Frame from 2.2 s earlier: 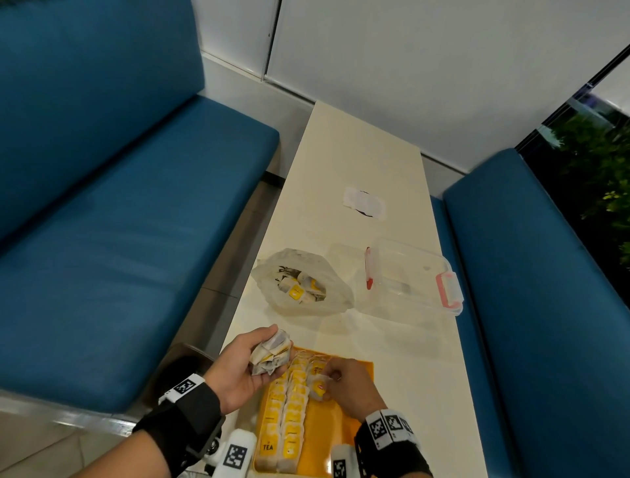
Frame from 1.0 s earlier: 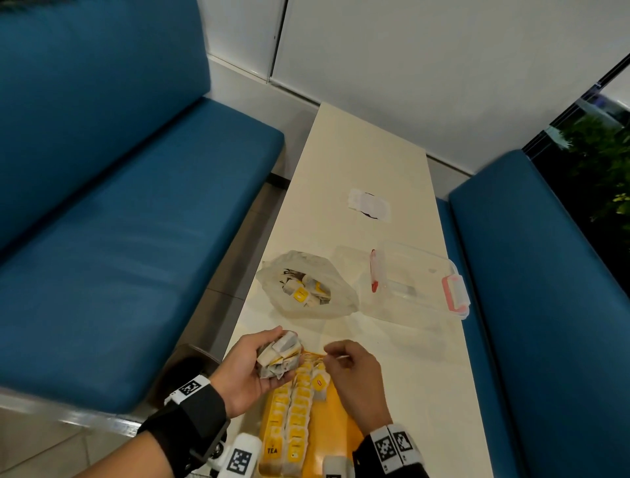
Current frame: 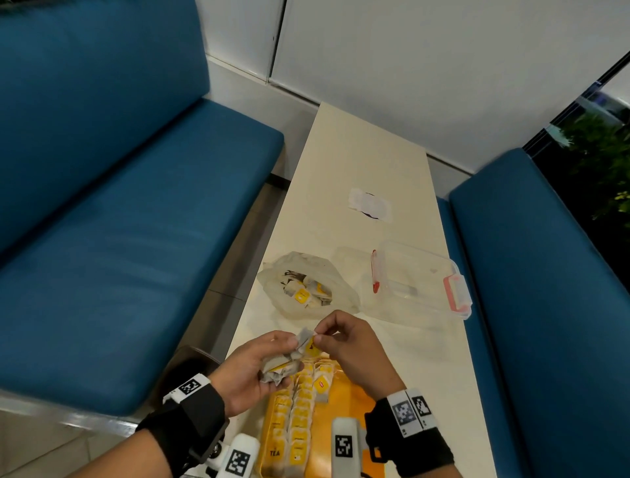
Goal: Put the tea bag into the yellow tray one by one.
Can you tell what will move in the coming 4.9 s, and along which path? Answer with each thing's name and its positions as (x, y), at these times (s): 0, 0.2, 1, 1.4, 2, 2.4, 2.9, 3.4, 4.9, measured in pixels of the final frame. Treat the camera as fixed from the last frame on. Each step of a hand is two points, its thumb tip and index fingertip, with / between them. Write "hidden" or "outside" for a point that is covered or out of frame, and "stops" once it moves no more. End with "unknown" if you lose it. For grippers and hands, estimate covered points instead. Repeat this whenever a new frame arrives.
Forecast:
bunch of tea bags: (281, 368) (282, 366) (284, 359) (282, 360) (280, 369) (281, 370) (285, 369) (287, 369) (298, 349)
tea bag with yellow tag: (309, 343) (316, 343) (336, 353) (340, 357) (325, 398) stops
tea bag with yellow tag: hidden hidden hidden hidden hidden hidden (307, 363) (314, 355) (327, 349)
left hand: (298, 340)/(302, 342) (301, 349)/(301, 341) (299, 348)/(299, 340) (296, 349)/(297, 341) (294, 359)/(297, 351) (295, 360)/(298, 353) (303, 354)/(308, 347) (305, 352)/(315, 339) (326, 359)/(324, 349)
right hand: (315, 338)/(318, 336) (321, 332)/(318, 327) (337, 346)/(335, 343) (349, 358)/(344, 354) (332, 401)/(329, 391) (326, 390)/(328, 383) (315, 358)/(311, 353) (307, 360)/(319, 355) (327, 353)/(330, 348)

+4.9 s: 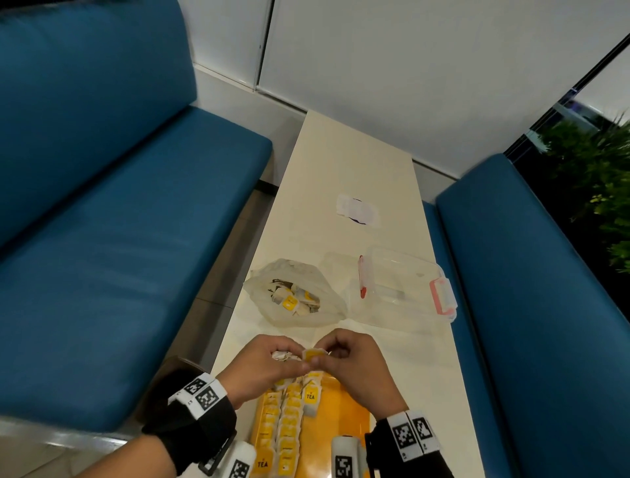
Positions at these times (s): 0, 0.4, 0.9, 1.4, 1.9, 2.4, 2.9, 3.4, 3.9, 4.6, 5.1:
bunch of tea bags: (285, 357) (285, 359) (266, 388) (266, 382) (274, 377) (275, 378) (276, 379) (278, 376) (268, 377) (286, 372) (271, 394)
tea bag with yellow tag: (313, 356) (318, 357) (317, 412) (309, 411) (311, 412) (311, 412) (311, 412) (311, 412) (311, 412) (311, 412) hidden
tea bag with yellow tag: hidden hidden hidden hidden hidden hidden (307, 374) (309, 354) (320, 380) (317, 372) (314, 421)
left hand: (312, 366)/(311, 356) (309, 367)/(308, 362) (287, 361)/(291, 363) (278, 343)/(290, 366) (280, 337)/(296, 362) (282, 339)/(300, 362) (292, 347)/(299, 361) (297, 341)/(302, 352) (295, 345)/(297, 339) (310, 382)/(308, 381) (293, 368)/(292, 381)
right hand: (314, 360)/(317, 355) (324, 359)/(323, 358) (325, 419)/(326, 413) (315, 408)/(318, 403) (298, 376)/(303, 371) (288, 377)/(292, 375) (309, 361)/(311, 362) (308, 357)/(317, 360) (322, 370)/(321, 370) (325, 368)/(325, 368) (320, 417)/(322, 415)

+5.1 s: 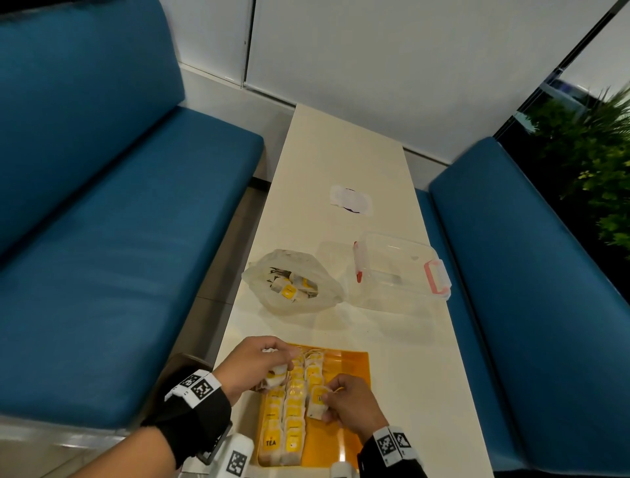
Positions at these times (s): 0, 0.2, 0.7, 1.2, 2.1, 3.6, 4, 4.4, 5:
bunch of tea bags: (275, 376) (273, 372) (269, 369) (281, 363) (277, 354) (280, 348) (285, 357) (279, 362) (276, 368)
tea bag with yellow tag: hidden hidden hidden hidden (298, 356) (319, 341) (321, 335) (333, 339) (315, 407)
left hand: (295, 350)/(294, 362) (292, 341)/(295, 355) (282, 327)/(293, 355) (288, 320)/(304, 345) (291, 332)/(297, 331) (307, 345)/(305, 335) (302, 370)/(309, 350) (290, 369)/(298, 353) (291, 367)/(297, 353)
right hand: (323, 397)/(325, 394) (318, 396)/(322, 392) (317, 391)/(325, 383) (285, 377)/(283, 364) (303, 362)/(303, 351) (326, 335)/(321, 333) (327, 328)/(325, 331) (341, 338)/(341, 337) (322, 406)/(323, 403)

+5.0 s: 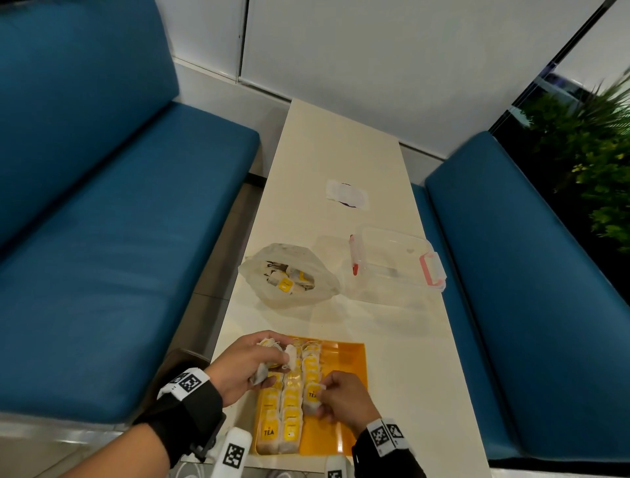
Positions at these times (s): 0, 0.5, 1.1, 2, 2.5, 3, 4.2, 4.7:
bunch of tea bags: (273, 359) (274, 359) (277, 345) (286, 346) (275, 346) (277, 357) (278, 343) (279, 332)
tea bag with yellow tag: hidden hidden (305, 350) (314, 351) (324, 382) (310, 400) (311, 393) (311, 393)
left hand: (288, 358)/(294, 344) (291, 358)/(296, 347) (301, 351)/(303, 344) (315, 358)/(312, 353) (297, 351)/(301, 348) (286, 337)/(297, 346) (290, 348)/(303, 333) (303, 339)/(303, 328)
right hand: (319, 396)/(320, 393) (316, 387)/(318, 381) (302, 354)/(307, 350) (320, 343)/(318, 342) (329, 380)/(333, 380) (311, 399)/(318, 395) (306, 349)/(308, 341) (316, 337)/(311, 331)

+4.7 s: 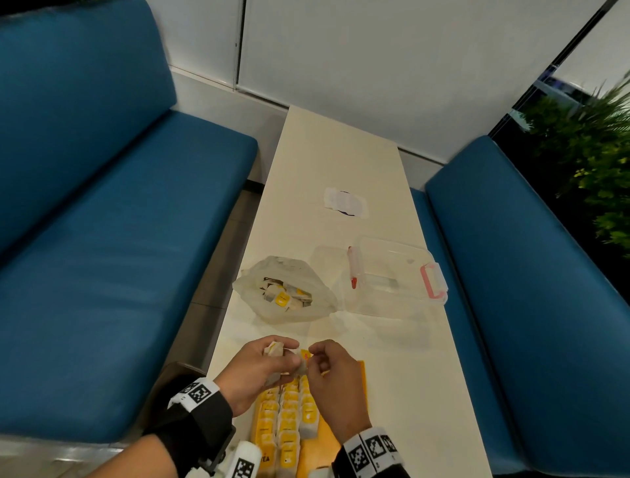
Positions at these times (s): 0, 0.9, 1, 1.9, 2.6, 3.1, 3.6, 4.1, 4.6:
bunch of tea bags: (274, 353) (279, 351) (277, 349) (262, 357) (262, 364) (265, 363) (271, 362) (274, 350) (263, 350)
tea bag with yellow tag: (304, 360) (301, 355) (306, 353) (314, 424) (307, 428) stops
tea bag with yellow tag: hidden hidden hidden hidden hidden hidden (279, 353) (297, 354) (304, 353)
left hand: (299, 360)/(299, 347) (301, 360)/(303, 355) (299, 356)/(300, 352) (282, 354)/(286, 354) (284, 351)/(287, 354) (270, 330)/(287, 346) (279, 334)/(290, 342) (292, 355)/(297, 348) (284, 355)/(286, 353)
right hand: (313, 358)/(308, 351) (308, 355)/(309, 353) (310, 350)/(313, 351) (321, 413)/(323, 413) (312, 420)/(316, 417) (288, 371)/(301, 372) (278, 359)/(284, 358) (305, 349)/(308, 350) (314, 354)/(316, 355)

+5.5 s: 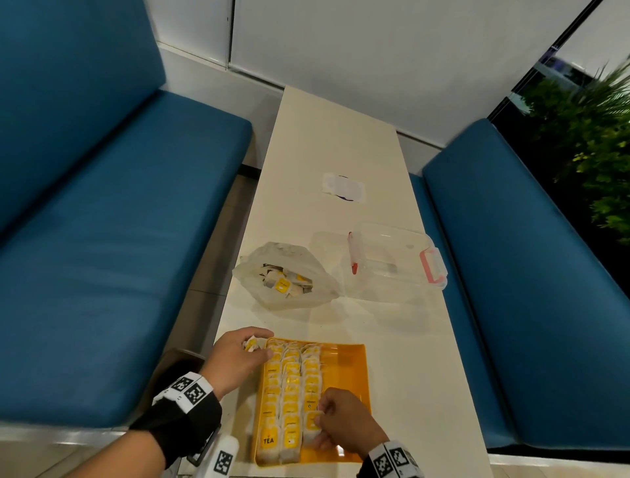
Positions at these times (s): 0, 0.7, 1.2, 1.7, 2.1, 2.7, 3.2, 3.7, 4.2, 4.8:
bunch of tea bags: (255, 344) (254, 343) (269, 343) hidden hidden hidden hidden hidden hidden hidden
tea bag with yellow tag: (313, 424) (308, 413) (308, 410) (308, 410) (308, 410) (308, 410) (308, 410) hidden hidden hidden
tea bag with yellow tag: hidden hidden hidden (293, 348) (305, 354) (306, 354) (319, 426) (308, 418) stops
tea bag with yellow tag: hidden hidden hidden (276, 332) (267, 348) (277, 350) (255, 351) (254, 352) (262, 362) (290, 346)
left hand: (271, 352)/(274, 336) (271, 351)/(274, 334) (271, 323)/(291, 325) (273, 322)/(291, 321) (278, 327)/(291, 325) (304, 359)/(299, 356) (274, 354)/(269, 320) (272, 352)/(270, 322) (260, 315)/(284, 319) (290, 351)/(292, 354)
right hand: (316, 419)/(318, 412) (310, 413)/(315, 401) (308, 355)/(313, 352) (295, 353)/(299, 335) (309, 352)/(313, 351) (312, 353)/(316, 352) (325, 424)/(325, 416) (314, 416)/(316, 407) (299, 371)/(300, 356) (299, 346)/(298, 341)

